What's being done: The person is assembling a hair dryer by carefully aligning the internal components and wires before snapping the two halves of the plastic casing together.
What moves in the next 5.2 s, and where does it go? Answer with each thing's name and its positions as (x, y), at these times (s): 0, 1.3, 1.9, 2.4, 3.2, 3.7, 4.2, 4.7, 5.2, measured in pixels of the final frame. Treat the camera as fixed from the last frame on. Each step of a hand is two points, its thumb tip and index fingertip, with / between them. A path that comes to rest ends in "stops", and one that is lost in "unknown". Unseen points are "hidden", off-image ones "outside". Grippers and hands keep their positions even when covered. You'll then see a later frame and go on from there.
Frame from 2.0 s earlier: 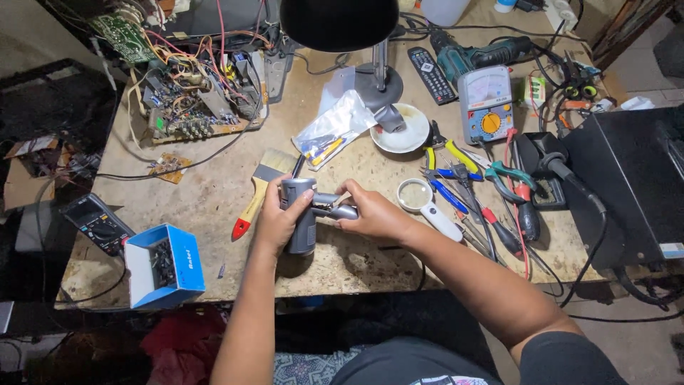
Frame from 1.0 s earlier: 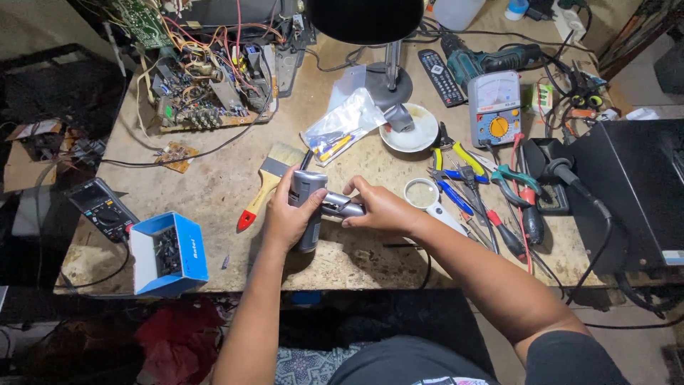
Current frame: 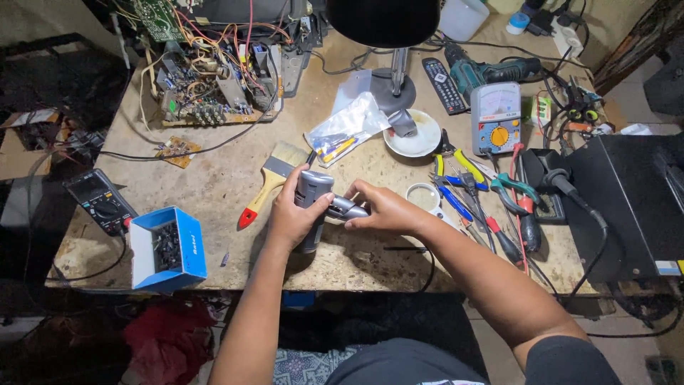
dark grey hair dryer body: (311, 222) (304, 224) (303, 224) (309, 222) (324, 216) (331, 216) (333, 216) (331, 220) (329, 211)
silver hair dryer rear cover with grille: (316, 182) (304, 181) (303, 180) (302, 185) (327, 180) (337, 180) stops
yellowish utility knife: (358, 201) (354, 207) (346, 203) (345, 212) (388, 207) (422, 231) stops
left hand: (332, 197)/(307, 165) (316, 195)/(292, 167) (312, 190)/(289, 166) (310, 205)/(285, 168) (338, 201)/(316, 160) (349, 197)/(328, 159) (348, 195)/(324, 159) (320, 185)/(327, 160) (351, 206)/(330, 162)
right hand: (348, 228)/(348, 200) (350, 230)/(349, 205) (347, 226)/(349, 202) (347, 236)/(349, 212) (367, 233)/(364, 210) (365, 234)/(372, 202) (364, 225)/(366, 193) (347, 221)/(356, 193) (353, 229)/(356, 193)

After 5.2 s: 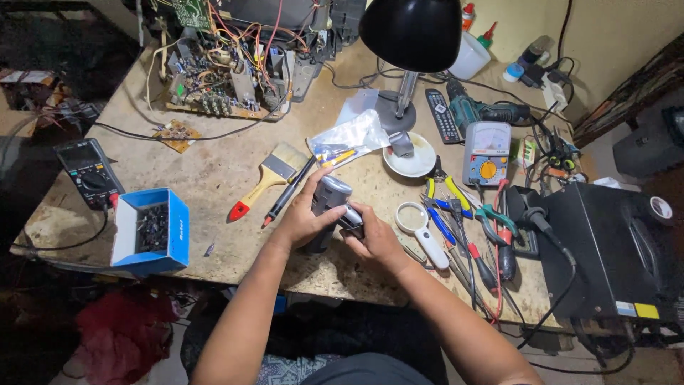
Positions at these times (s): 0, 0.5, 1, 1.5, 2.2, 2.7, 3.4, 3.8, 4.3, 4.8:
dark grey hair dryer body: (324, 216) (322, 214) (329, 214) (337, 217) (331, 208) (327, 211) (335, 213) (341, 216) (338, 218) (336, 218)
silver hair dryer rear cover with grille: (337, 187) (332, 187) (335, 191) (345, 195) (341, 191) (341, 192) (354, 189) (360, 193) (356, 196) (348, 192)
left hand: (347, 214)/(333, 168) (349, 222)/(314, 169) (350, 240)/(337, 174) (354, 241)/(342, 179) (354, 239)/(319, 167) (349, 231)/(324, 181) (351, 225)/(336, 199) (354, 246)/(348, 192) (348, 240)/(341, 196) (348, 241)/(332, 206)
right hand: (343, 237)/(351, 203) (342, 233)/(347, 202) (357, 222)/(351, 191) (348, 191)/(341, 176) (340, 196)/(333, 177) (336, 197)/(333, 177) (362, 190)/(357, 178) (366, 199)/(365, 175) (360, 205)/(360, 177) (354, 195)/(352, 173)

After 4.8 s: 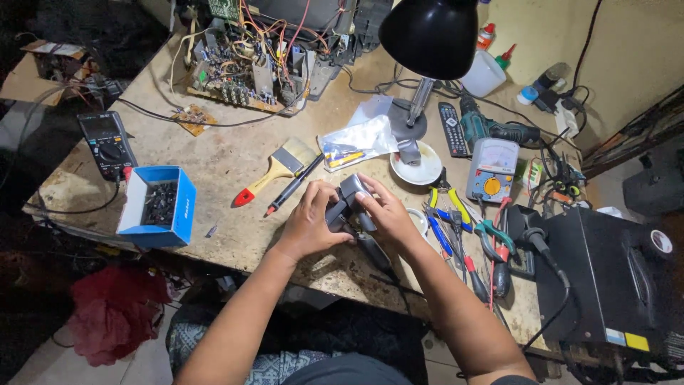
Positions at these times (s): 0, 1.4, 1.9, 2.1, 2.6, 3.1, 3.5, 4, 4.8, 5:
dark grey hair dryer body: (338, 215) (335, 210) (333, 211) (331, 214) (329, 218) (328, 232) (318, 233) stops
silver hair dryer rear cover with grille: (353, 190) (369, 195) stops
left hand: (347, 239)/(336, 202) (347, 228)/(324, 183) (348, 228)/(324, 181) (346, 230)/(324, 182) (348, 236)/(325, 187) (344, 249)/(329, 207) (333, 243)/(320, 209) (325, 247)/(312, 212) (323, 241)/(324, 212) (323, 241)/(326, 212)
right hand: (358, 194)/(359, 173) (348, 208)/(340, 186) (346, 209)/(340, 185) (342, 216)/(339, 187) (337, 229)/(331, 196) (351, 264)/(355, 205) (354, 273)/(349, 241) (351, 273)/(353, 243) (343, 278)/(346, 248) (341, 279)/(343, 247)

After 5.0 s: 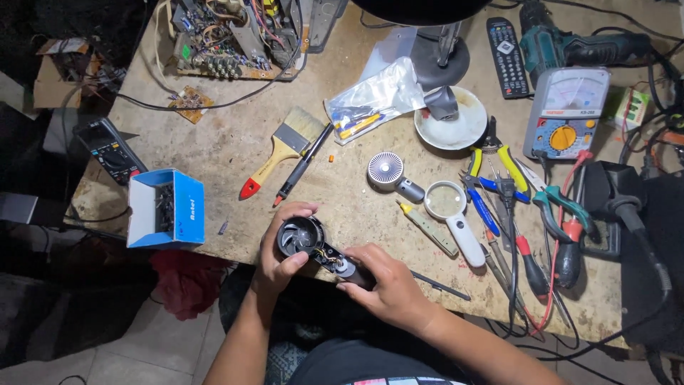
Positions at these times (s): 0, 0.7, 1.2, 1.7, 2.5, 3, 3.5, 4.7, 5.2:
dark grey hair dryer body: (302, 238) (304, 240) (302, 238) (306, 219) (313, 217) (316, 221) stops
left hand: (305, 255)/(311, 215) (307, 254)/(313, 217) (306, 253)/(310, 215) (318, 233)/(311, 194) (322, 240)/(302, 179) (324, 258)/(321, 249) (334, 237)/(351, 216) (341, 238)/(357, 220) (343, 242)/(358, 222)
right hand: (340, 286)/(341, 249) (339, 296)/(337, 256) (337, 292)/(339, 254) (368, 267)/(364, 232) (393, 288)/(394, 248) (359, 278)/(369, 233) (358, 272)/(360, 241) (354, 265)/(356, 237) (353, 267)/(357, 238)

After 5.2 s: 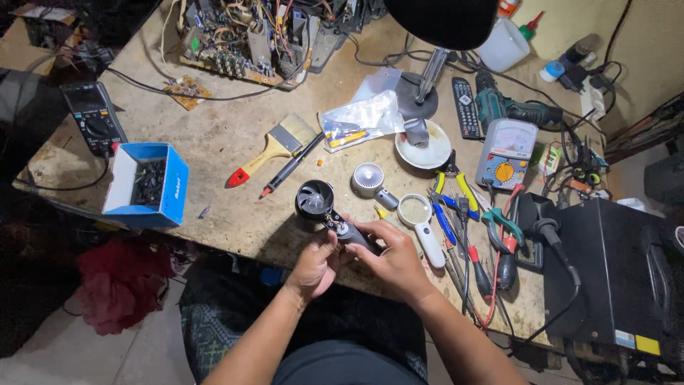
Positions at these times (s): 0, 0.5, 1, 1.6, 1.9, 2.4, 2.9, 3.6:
dark grey hair dryer body: (316, 204) (317, 203) (320, 204) (313, 208) (323, 204) (319, 211) (322, 211) (337, 212)
silver hair dryer rear cover with grille: (368, 178) (367, 178) (373, 166) (332, 192) (354, 188) (358, 187) (360, 191) (381, 194)
left hand: (335, 229)/(348, 215) (334, 236)/(348, 221) (336, 235)/(349, 228) (340, 232)/(339, 242) (347, 227)/(348, 238) (355, 228)/(353, 236) (357, 233)/(360, 235) (363, 239)/(369, 238)
right hand: (347, 247)/(353, 221) (374, 191)/(381, 165) (358, 190)/(367, 145) (321, 223)/(315, 168) (339, 219)/(333, 167) (340, 218)/(330, 167) (340, 221)/(333, 170) (359, 218)/(359, 178)

